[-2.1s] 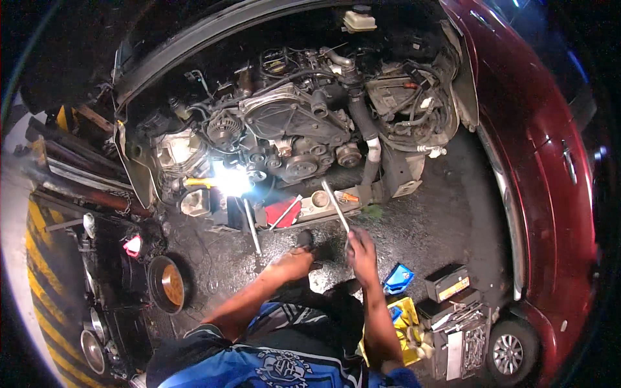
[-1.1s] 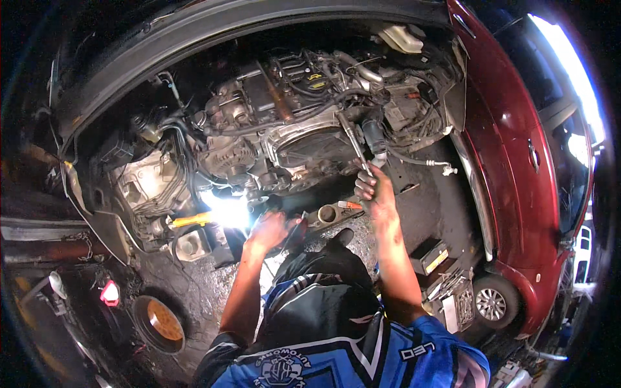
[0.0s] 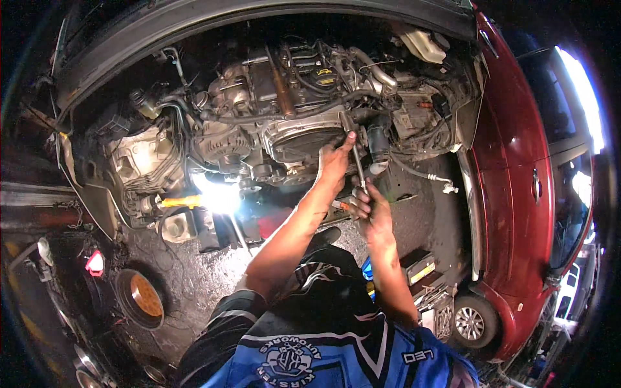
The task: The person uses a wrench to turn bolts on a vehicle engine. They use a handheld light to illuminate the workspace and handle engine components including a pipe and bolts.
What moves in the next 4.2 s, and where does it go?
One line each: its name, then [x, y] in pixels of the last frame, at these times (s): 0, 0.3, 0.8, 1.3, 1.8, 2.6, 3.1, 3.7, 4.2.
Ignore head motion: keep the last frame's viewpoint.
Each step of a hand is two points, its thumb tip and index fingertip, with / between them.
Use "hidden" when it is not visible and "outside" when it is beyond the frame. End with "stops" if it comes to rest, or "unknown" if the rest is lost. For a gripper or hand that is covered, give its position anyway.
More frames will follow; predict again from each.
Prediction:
left hand: [352, 135]/[353, 145] [358, 129]/[360, 137] [352, 126]/[357, 136] [348, 129]/[357, 139] [352, 130]/[360, 133] [348, 134]/[362, 136] [351, 132]/[365, 132] [357, 138]/[363, 137] [341, 134]/[356, 136]
right hand: [373, 182]/[357, 181] [379, 177]/[375, 173] [372, 182]/[364, 180] [368, 185]/[365, 175] [370, 187]/[364, 180] [385, 188]/[365, 182] [383, 188]/[364, 182] [370, 191]/[365, 186] [364, 193]/[363, 182]

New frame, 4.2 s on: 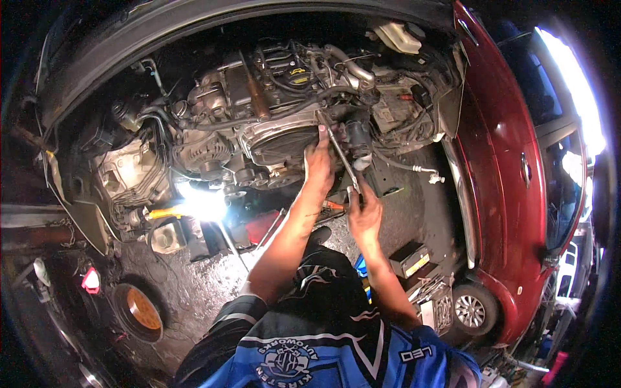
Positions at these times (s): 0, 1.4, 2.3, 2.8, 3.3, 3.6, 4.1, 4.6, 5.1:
long chrome socket wrench: [339, 150] [339, 155] [372, 247] [379, 267] [378, 261] [370, 255] [302, 197] [275, 169] [273, 170]
left hand: [323, 133]/[338, 134] [339, 136]/[320, 127] [321, 224]/[318, 226] [316, 220]/[311, 222] [318, 223]/[315, 226] [320, 229]/[318, 230] [294, 193]/[302, 192] [264, 149]/[270, 154] [256, 147]/[274, 149]
right hand: [348, 190]/[347, 180] [356, 194]/[356, 187] [384, 264]/[383, 266] [390, 281]/[387, 284] [389, 274]/[385, 278] [383, 268]/[380, 269] [328, 221]/[321, 225] [295, 187]/[282, 189] [287, 194]/[282, 191]

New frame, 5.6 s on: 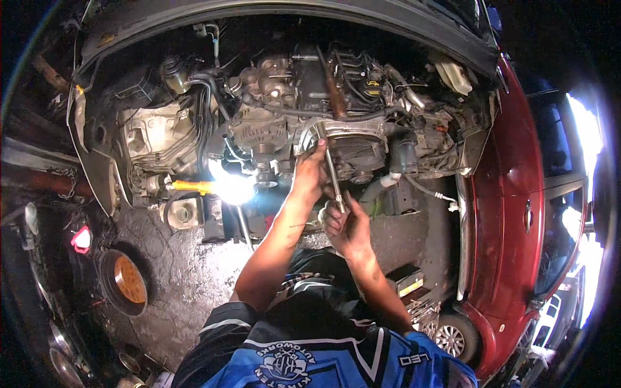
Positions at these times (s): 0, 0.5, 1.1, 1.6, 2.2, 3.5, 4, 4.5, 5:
long chrome socket wrench: [330, 167] [328, 167] [326, 167] [326, 167] [332, 167] [331, 168] [330, 174] [323, 224] [366, 264]
left hand: [322, 141]/[333, 145] [321, 142]/[334, 142] [315, 142]/[325, 149] [321, 141]/[328, 149] [321, 144]/[337, 146] [319, 142]/[337, 143] [333, 136]/[319, 132] [310, 191]/[308, 192] [340, 239]/[338, 240]
right hand: [346, 195]/[333, 191] [339, 197]/[329, 190] [340, 205]/[327, 203] [325, 212]/[330, 201] [353, 203]/[330, 201] [348, 207]/[333, 205] [337, 208]/[337, 204] [333, 251]/[340, 237] [372, 282]/[373, 279]

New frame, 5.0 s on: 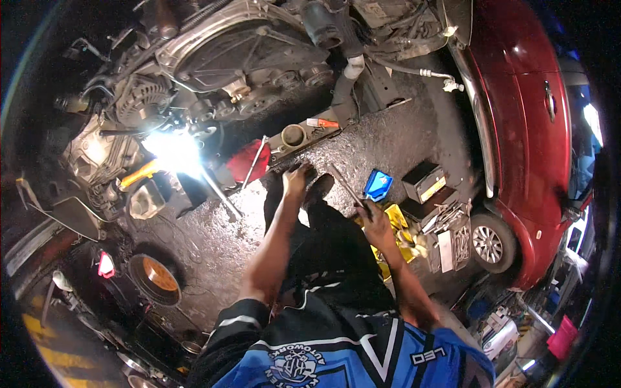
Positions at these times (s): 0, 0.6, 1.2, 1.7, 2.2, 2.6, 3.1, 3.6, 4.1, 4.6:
long chrome socket wrench: [346, 186] [381, 219] [383, 224] [379, 219] [312, 165] [226, 132] [228, 121] [223, 120] [219, 126] [219, 124]
left hand: [308, 162]/[308, 163] [306, 137]/[311, 137] [311, 138]/[313, 140] [299, 142]/[308, 138] [276, 162]/[288, 164] [213, 127]/[229, 121] [217, 103]/[217, 108] [198, 101]/[219, 109] [198, 102]/[212, 111] [197, 99]/[219, 99]
right hand: [358, 209]/[362, 203] [390, 242]/[390, 241] [390, 242]/[391, 239] [388, 238]/[389, 235] [339, 186]/[333, 187] [248, 149]/[246, 150] [239, 131]/[242, 146] [237, 127]/[238, 127] [230, 136]/[225, 141] [226, 138]/[230, 141]

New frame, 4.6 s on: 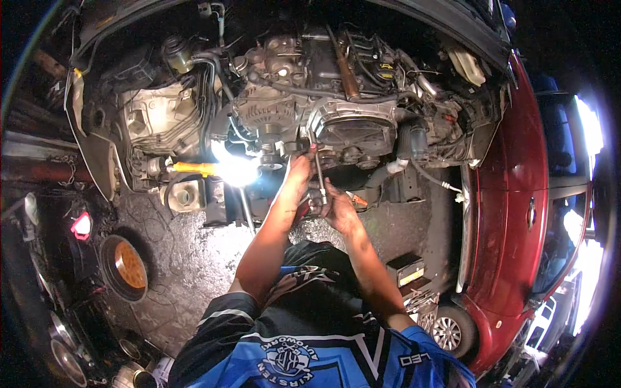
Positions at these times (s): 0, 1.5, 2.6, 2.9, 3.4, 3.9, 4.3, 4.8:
long chrome socket wrench: [318, 170] [317, 166] [315, 167] [318, 168] [312, 181] [357, 242] [372, 274] [374, 283]
left hand: [316, 143]/[321, 150] [311, 141]/[322, 151] [313, 145]/[316, 152] [318, 140]/[302, 144] [310, 142]/[290, 149] [335, 205]/[330, 201] [344, 202]/[343, 195] [337, 203]/[336, 197]
right hand: [322, 183]/[319, 186] [323, 186]/[316, 189] [324, 184]/[320, 188] [313, 194]/[327, 191] [311, 205]/[322, 194] [359, 261]/[359, 258] [372, 289]/[374, 288] [373, 297]/[374, 298]

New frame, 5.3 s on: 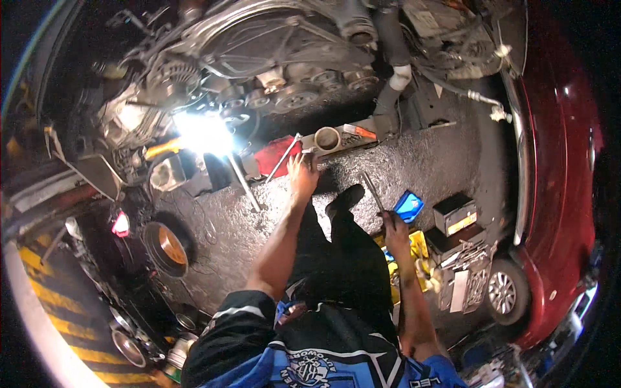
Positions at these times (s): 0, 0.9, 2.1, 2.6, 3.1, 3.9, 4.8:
long chrome socket wrench: [374, 194] [245, 102] [259, 96] [245, 97] [255, 99] [286, 93] [307, 107]
left hand: [316, 159]/[309, 152] [250, 249]/[251, 243] [307, 232]/[315, 229] [320, 234]/[323, 230] [319, 234]/[325, 231] [307, 236]/[309, 228] [262, 160]/[255, 153]
right hand: [386, 214]/[382, 217] [257, 118]/[255, 118] [277, 108]/[273, 111] [265, 109]/[253, 101] [276, 109]/[266, 112] [303, 106]/[297, 105] [325, 127]/[327, 117]

